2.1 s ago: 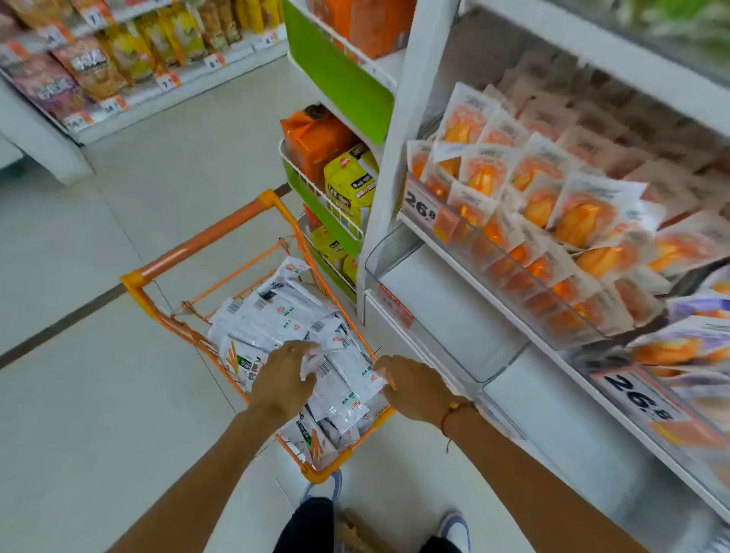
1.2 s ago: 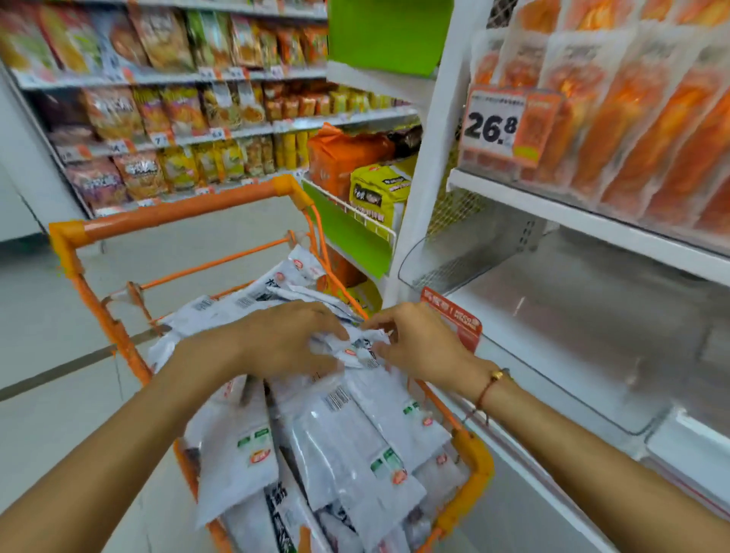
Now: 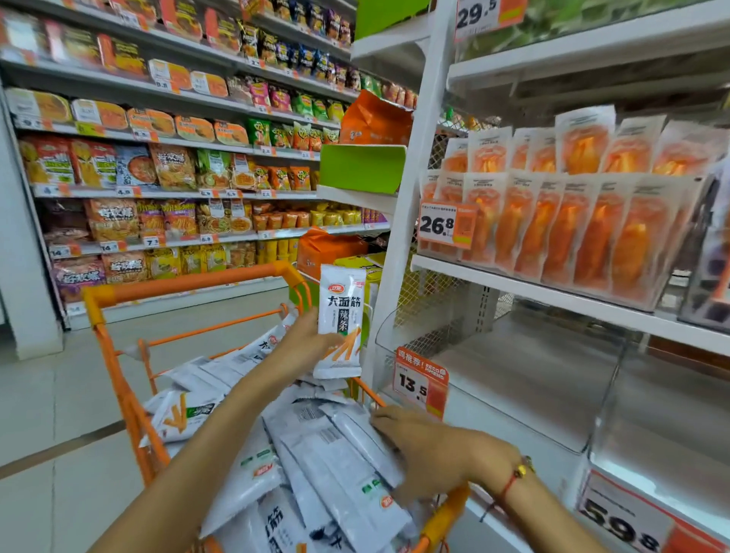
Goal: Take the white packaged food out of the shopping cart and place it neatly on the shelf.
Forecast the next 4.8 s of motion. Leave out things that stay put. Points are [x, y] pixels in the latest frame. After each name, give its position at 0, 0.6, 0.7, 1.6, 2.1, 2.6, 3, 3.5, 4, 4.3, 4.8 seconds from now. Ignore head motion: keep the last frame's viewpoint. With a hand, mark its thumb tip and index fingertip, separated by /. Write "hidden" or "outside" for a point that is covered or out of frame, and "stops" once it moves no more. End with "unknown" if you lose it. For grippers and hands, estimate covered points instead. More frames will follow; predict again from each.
white snack packet bunch: [340, 322] [367, 376] [366, 375] [367, 354] [394, 372] [454, 338] [462, 331] [459, 328] [456, 323] stops
white snack packet: [340, 473] [340, 473] [340, 473] [380, 436] hidden hidden hidden hidden hidden hidden hidden
left hand: [342, 336]/[349, 307] [356, 367]/[375, 342] [368, 374]/[383, 349] [362, 360]/[359, 327] [404, 372]/[405, 344] [463, 333]/[464, 345] [456, 332]/[458, 334] [457, 332]/[445, 331] [455, 333]/[456, 335] [458, 331]/[459, 333] [456, 325]/[456, 321]
right hand: [384, 489]/[375, 427] [379, 340]/[382, 338] [368, 333]/[380, 325] [393, 427]/[391, 396] [388, 337]/[436, 298] [456, 338]/[453, 344] [462, 336]/[464, 339] [457, 327]/[475, 325] [469, 329]/[480, 319] [463, 334]/[466, 325] [472, 330]/[475, 325]

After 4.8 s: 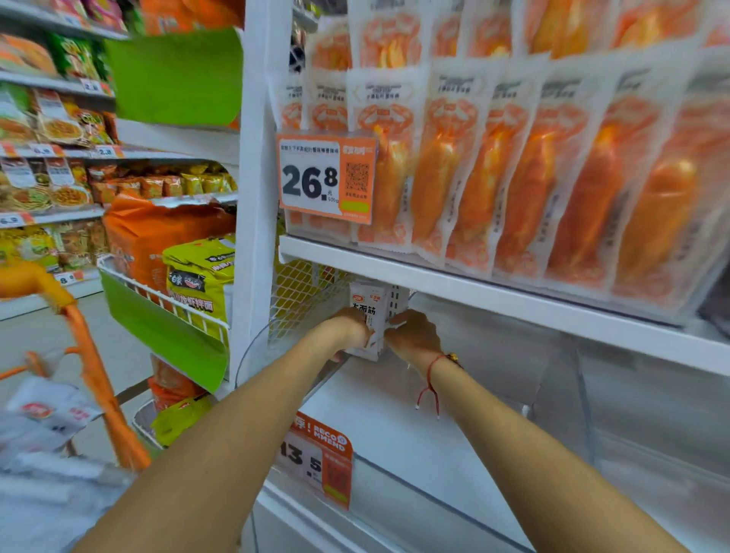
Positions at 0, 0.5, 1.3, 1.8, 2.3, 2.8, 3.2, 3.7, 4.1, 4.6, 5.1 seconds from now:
white snack packet bunch: hidden hidden outside outside [103, 528] [36, 515] outside outside outside outside outside
left hand: [363, 329]/[364, 319] [184, 463]/[210, 469] outside/[191, 532] outside/[248, 435] [160, 463]/[167, 402] [54, 489]/[67, 428] [18, 538]/[53, 422] outside/[88, 507] outside outside [113, 501]/[144, 456]
right hand: [386, 330]/[390, 320] [298, 525]/[266, 536] outside [224, 434]/[245, 464] [132, 422]/[166, 403] outside outside [67, 479]/[117, 372] outside outside [201, 442]/[159, 454]

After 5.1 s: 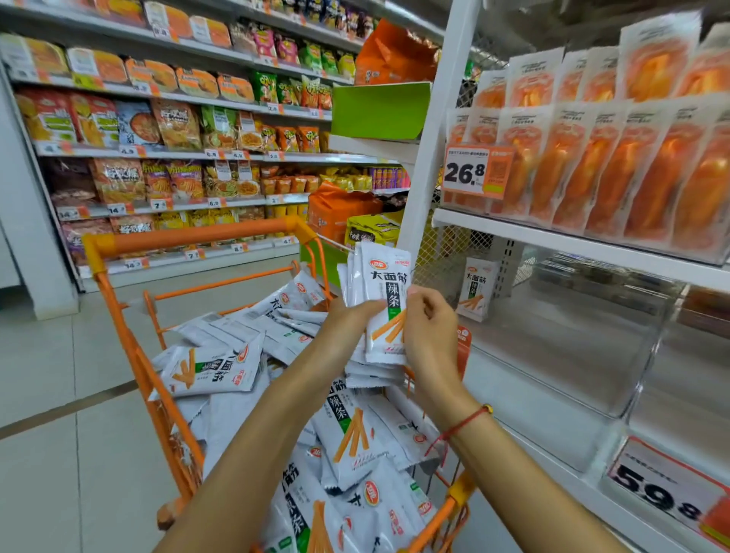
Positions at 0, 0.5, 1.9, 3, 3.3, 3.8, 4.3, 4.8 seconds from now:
white snack packet bunch: [379, 312] [436, 300] [468, 289] [468, 291] [475, 285] [470, 290] stops
white snack packet bunch: hidden hidden hidden hidden hidden hidden [333, 340] [357, 324]
left hand: [381, 299]/[382, 295] [434, 277]/[445, 293] [462, 301]/[461, 306] [452, 302]/[457, 291] [456, 290]/[458, 293] [393, 324]/[406, 307] [320, 346]/[332, 319] [326, 313]/[310, 248]
right hand: [413, 288]/[398, 287] [438, 292]/[433, 306] [465, 303]/[487, 287] [472, 310]/[487, 297] [490, 300]/[482, 295] [449, 344]/[437, 345] [348, 366]/[335, 325] [395, 307]/[385, 301]

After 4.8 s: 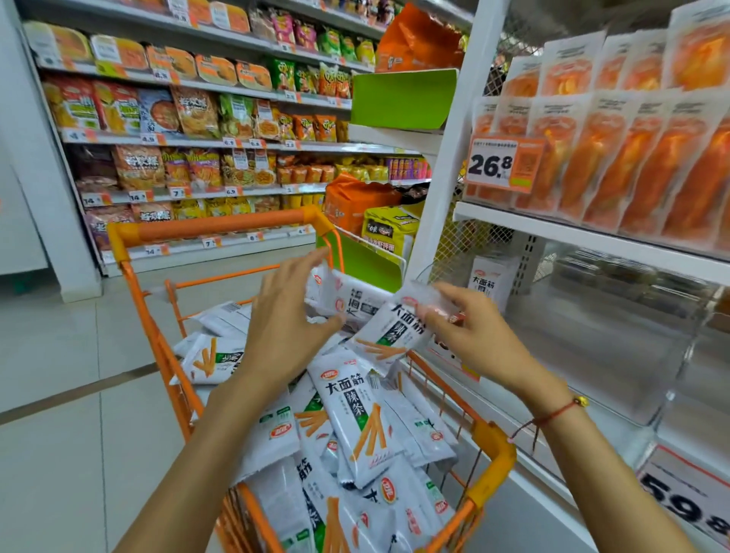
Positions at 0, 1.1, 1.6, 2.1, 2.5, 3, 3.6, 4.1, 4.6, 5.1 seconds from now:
white snack packet bunch: [376, 319] [405, 329] [311, 282] [332, 291] [365, 293] [350, 286] [315, 275] [369, 319] [398, 321] [490, 290]
white snack packet: [357, 414] [357, 414] [354, 413] [402, 294] hidden hidden hidden hidden hidden hidden
white snack packet: hidden hidden hidden [368, 431] [368, 431] [368, 431] [368, 405] [425, 325] hidden hidden
left hand: [345, 307]/[330, 241] [397, 288]/[405, 290] [303, 266]/[312, 268] [321, 278]/[307, 262] [355, 279]/[358, 276] [347, 277]/[343, 270] [326, 262]/[323, 267] [374, 315]/[358, 300] [384, 299]/[401, 292] [484, 271]/[489, 282]
right hand: [415, 304]/[405, 297] [416, 276]/[422, 295] [344, 429]/[379, 408] [403, 303]/[398, 294] [362, 291]/[382, 273] [392, 310]/[379, 287] [385, 402]/[370, 403] [421, 304]/[409, 310] [402, 297]/[405, 271] [494, 285]/[483, 283]

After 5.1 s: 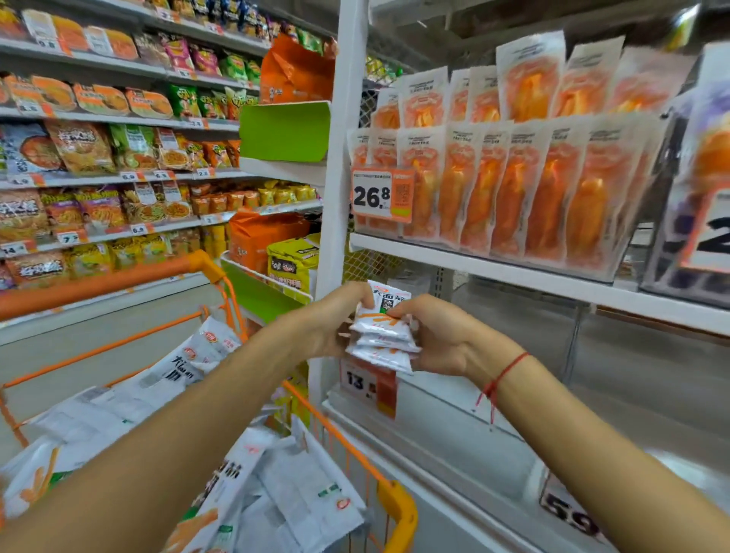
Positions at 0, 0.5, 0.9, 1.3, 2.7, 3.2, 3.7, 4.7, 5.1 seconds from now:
white snack packet bunch: [382, 327] [391, 307] [397, 314] [386, 318] [388, 319] [390, 318] [383, 321] stops
white snack packet bunch: hidden hidden hidden hidden hidden hidden hidden [261, 457] [292, 440]
white snack packet: hidden hidden hidden hidden hidden hidden hidden [189, 453] [212, 460]
left hand: [375, 308]/[385, 316] [381, 304]/[391, 310] [388, 317]/[378, 311] [392, 327]/[386, 333] [385, 327]/[380, 341] [387, 332]/[389, 339] [325, 334]/[332, 326] [200, 399]/[228, 380] [163, 488]/[222, 442]
right hand: [388, 320]/[376, 321] [388, 310]/[399, 308] [396, 322]/[416, 308] [395, 332]/[416, 320] [400, 330]/[408, 324] [405, 339]/[408, 336] [378, 372]/[367, 375] [238, 466]/[259, 405] [285, 408]/[280, 396]

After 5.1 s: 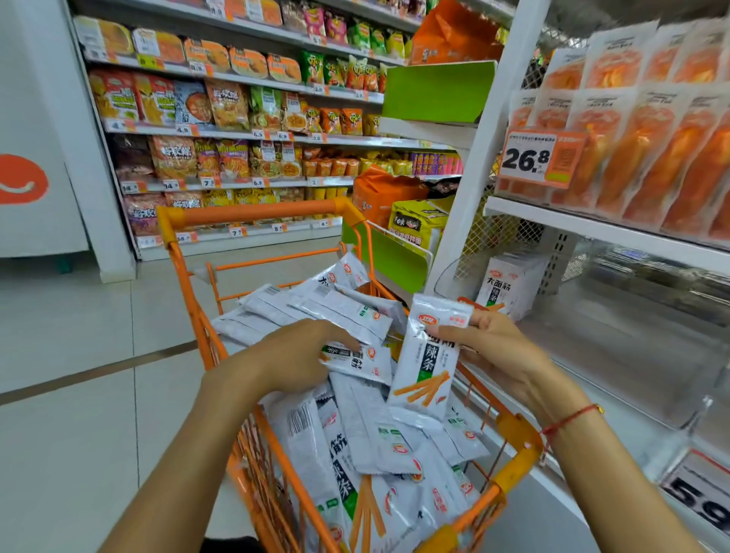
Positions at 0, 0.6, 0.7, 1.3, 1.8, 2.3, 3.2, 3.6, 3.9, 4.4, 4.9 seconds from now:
white snack packet bunch: [429, 359] [469, 330] [470, 328] [444, 329] [348, 285] [333, 290] [329, 285] [327, 289] [358, 300] [405, 310] [502, 294]
white snack packet: [357, 360] [396, 375] [397, 368] [413, 342] hidden hidden hidden hidden hidden hidden hidden
white snack packet: [374, 428] [374, 428] [374, 428] [374, 428] [374, 428] [419, 323] hidden hidden hidden hidden hidden
white snack packet: hidden hidden hidden hidden hidden [366, 406] [366, 406] [376, 386] [403, 319] hidden hidden
left hand: [321, 369]/[365, 349] [405, 374]/[400, 367] [404, 335]/[405, 343] [410, 334]/[438, 321] [340, 282]/[357, 282] [326, 282]/[331, 277] [328, 272]/[330, 275] [325, 276]/[336, 281] [361, 291]/[366, 292] [401, 298]/[421, 304] [492, 283]/[512, 295]
right hand: [426, 332]/[421, 321] [470, 288]/[471, 279] [471, 288]/[469, 281] [450, 285]/[451, 279] [420, 308]/[426, 266] [432, 319]/[422, 351] [398, 360]/[377, 351] [389, 379]/[369, 375] [413, 294]/[401, 305] [424, 280]/[425, 280] [496, 291]/[484, 297]

